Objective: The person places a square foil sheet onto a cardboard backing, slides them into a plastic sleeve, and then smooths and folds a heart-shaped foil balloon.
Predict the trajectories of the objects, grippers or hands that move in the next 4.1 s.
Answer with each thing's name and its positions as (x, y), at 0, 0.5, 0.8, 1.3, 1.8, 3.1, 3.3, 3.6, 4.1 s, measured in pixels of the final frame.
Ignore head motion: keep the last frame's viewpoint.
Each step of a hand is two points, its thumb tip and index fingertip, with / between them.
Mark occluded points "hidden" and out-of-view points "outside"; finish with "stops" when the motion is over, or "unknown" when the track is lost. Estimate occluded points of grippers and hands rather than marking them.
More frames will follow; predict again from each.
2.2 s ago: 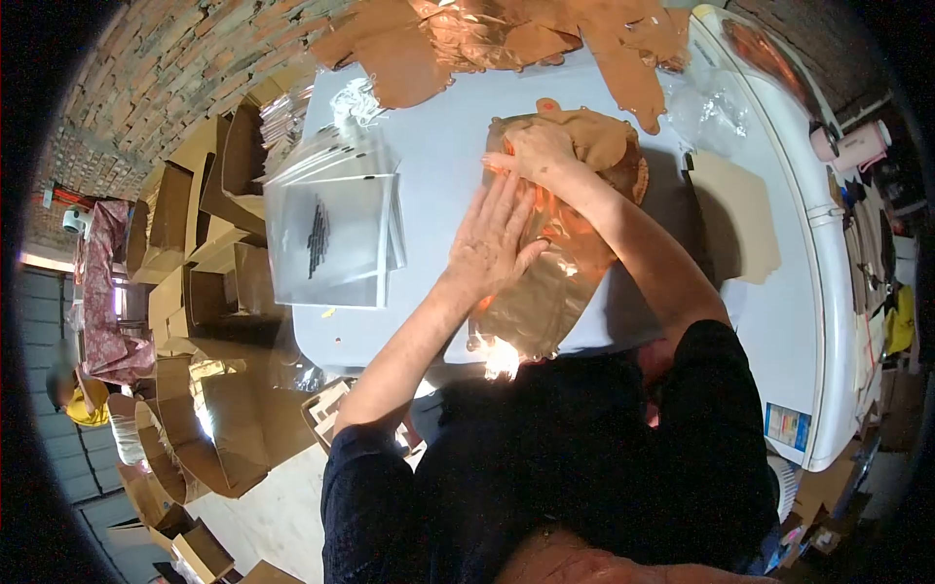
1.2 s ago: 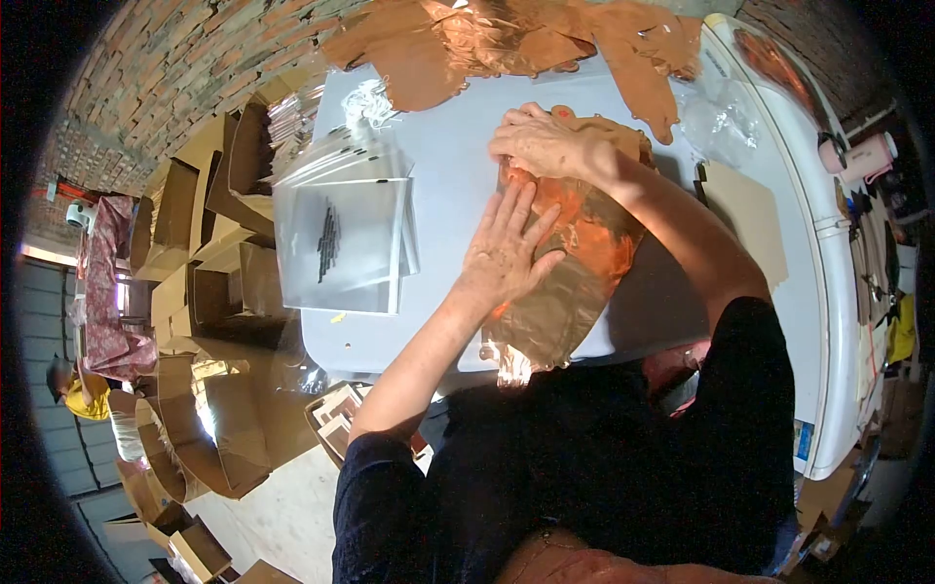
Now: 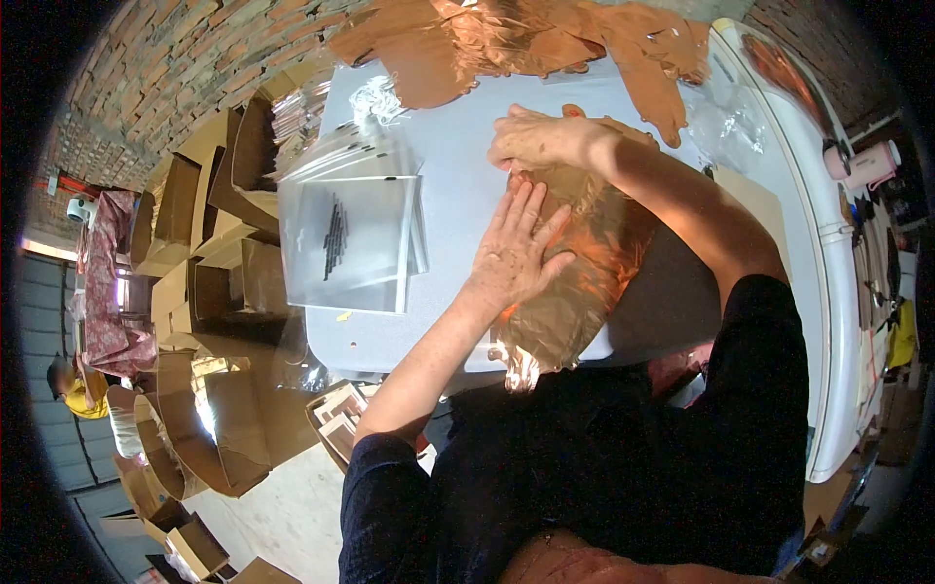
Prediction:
rose-gold heart-shaped foil balloon: (570, 245) (554, 240) (552, 238) (553, 237) (552, 233) stops
right hand: (516, 170)/(521, 164) (478, 179)/(480, 174) (495, 192)/(473, 166) (535, 200)/(517, 163) (542, 198)/(523, 164) (601, 234)/(614, 210) (619, 178)/(642, 173) (611, 146)/(633, 146) (588, 107)/(601, 112)

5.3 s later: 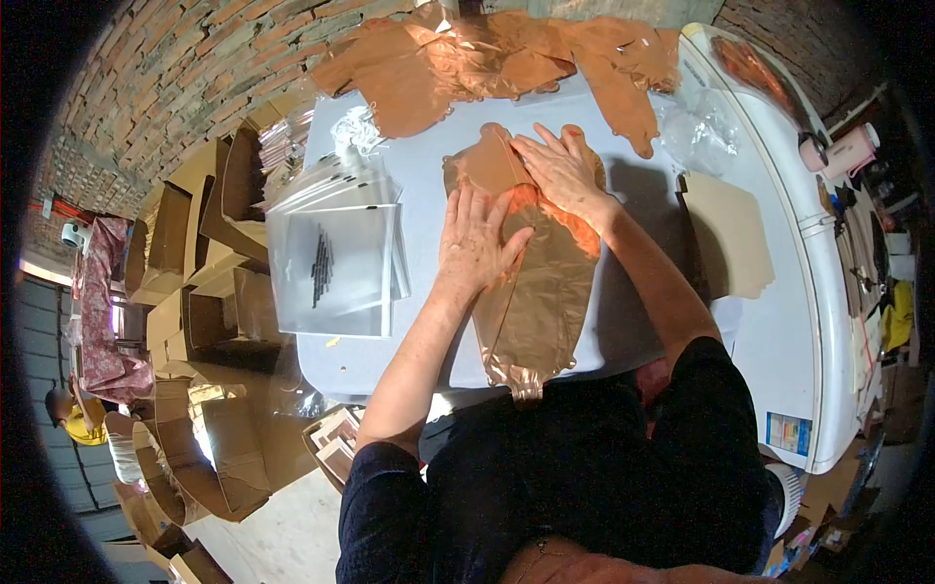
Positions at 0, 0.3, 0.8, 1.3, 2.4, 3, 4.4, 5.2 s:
left hand: (530, 231)/(506, 188) (530, 232)/(507, 187) (530, 232)/(510, 188) (531, 230)/(507, 187) (523, 227)/(487, 183) (523, 221)/(496, 177) (520, 220)/(513, 182) (526, 224)/(516, 183)
right hand: (531, 166)/(518, 140) (525, 169)/(516, 140) (518, 187)/(518, 141) (527, 188)/(520, 143) (504, 208)/(502, 158) (504, 208)/(499, 163) (540, 208)/(536, 169) (534, 225)/(537, 178)

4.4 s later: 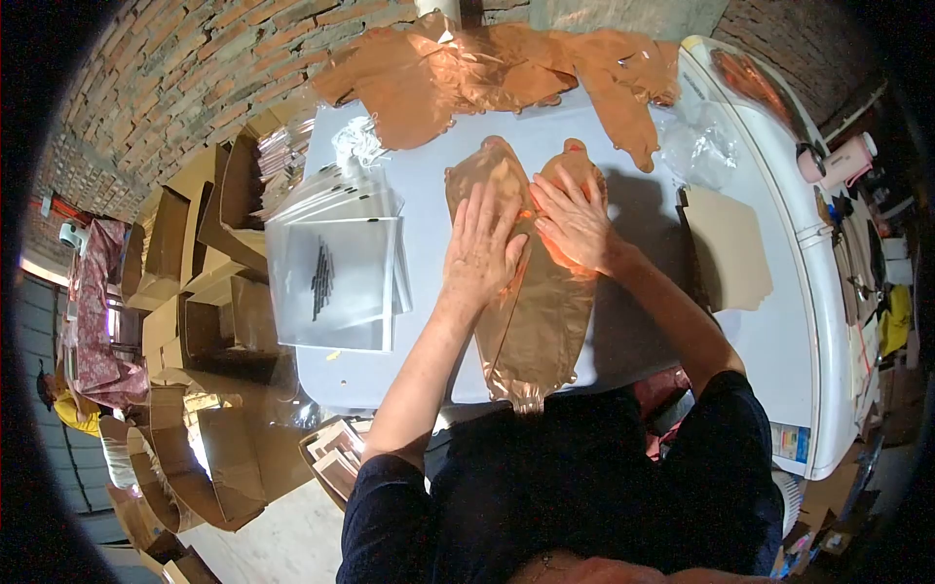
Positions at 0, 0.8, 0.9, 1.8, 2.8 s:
right hand: (543, 222)/(539, 183) (536, 240)/(540, 193) (536, 240)/(536, 195) (514, 168)/(509, 141) (545, 151)/(554, 151)

